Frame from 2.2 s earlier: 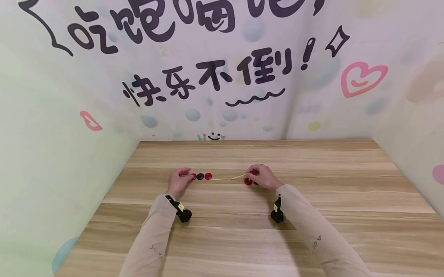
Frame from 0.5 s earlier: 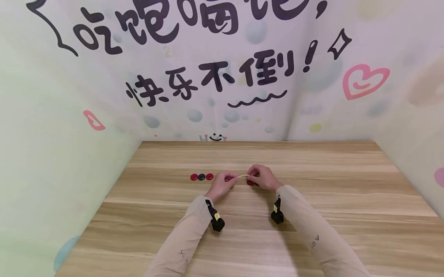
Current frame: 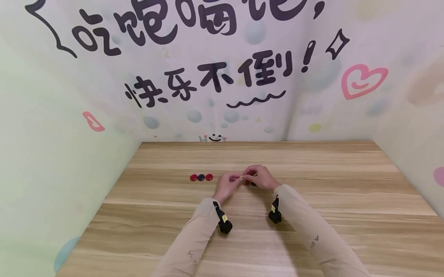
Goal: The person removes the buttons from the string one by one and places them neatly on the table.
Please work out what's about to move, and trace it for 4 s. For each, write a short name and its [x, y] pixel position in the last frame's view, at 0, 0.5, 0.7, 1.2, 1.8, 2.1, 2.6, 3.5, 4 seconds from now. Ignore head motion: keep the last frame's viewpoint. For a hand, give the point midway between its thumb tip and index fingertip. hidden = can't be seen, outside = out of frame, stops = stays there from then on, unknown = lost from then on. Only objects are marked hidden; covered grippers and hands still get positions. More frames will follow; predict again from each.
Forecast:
yellow string: [241, 177] [242, 175] [243, 176] [244, 175] [242, 176] [241, 175] [235, 185] stops

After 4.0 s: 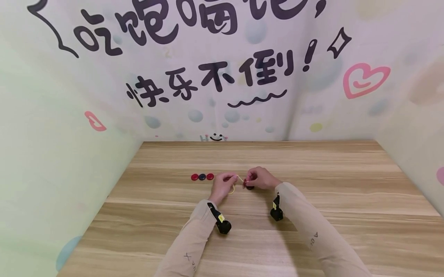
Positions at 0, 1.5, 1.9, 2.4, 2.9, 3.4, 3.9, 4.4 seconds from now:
red button: [245, 182] [243, 177] [243, 175] [243, 175] [238, 175] [229, 172] [218, 172] [201, 174]
left hand: [236, 176] [236, 174] [239, 176] [242, 176] [240, 175] [229, 172] [219, 173] [201, 174]

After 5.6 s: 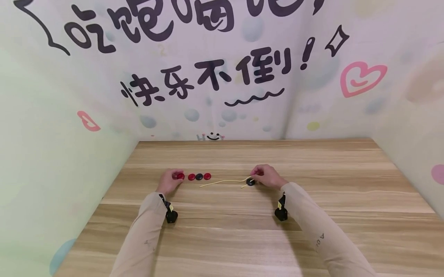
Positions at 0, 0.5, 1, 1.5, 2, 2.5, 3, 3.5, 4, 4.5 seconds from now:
yellow string: [228, 181] [227, 181] [228, 181] [228, 181] [228, 181] [240, 177] [239, 173] [236, 177] [235, 187] [238, 190]
left hand: [182, 176] [183, 176] [183, 175] [183, 174] [208, 172] [240, 178] [240, 173] [234, 175] [239, 171] [242, 174]
right hand: [251, 176] [251, 176] [251, 176] [251, 176] [245, 175] [242, 173] stops

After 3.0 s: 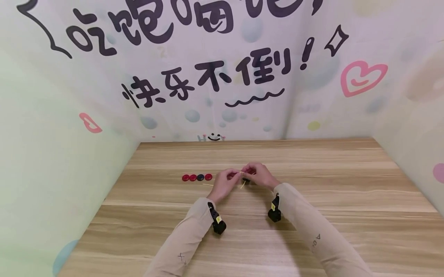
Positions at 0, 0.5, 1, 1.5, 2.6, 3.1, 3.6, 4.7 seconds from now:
yellow string: [240, 174] [236, 177] [236, 187] [238, 190] [236, 181] [238, 181] [239, 181] [236, 182]
black button: [246, 181] [248, 179] [247, 178] [247, 177] [242, 174] [247, 171] [244, 171] [243, 170]

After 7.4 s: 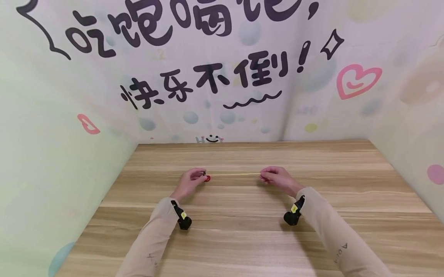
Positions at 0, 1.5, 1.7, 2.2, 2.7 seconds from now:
yellow string: [234, 175] [244, 187] stops
black button: [204, 173] [172, 180] [173, 180] stops
left hand: [206, 174] [175, 179] stops
right hand: [260, 174] [277, 182] stops

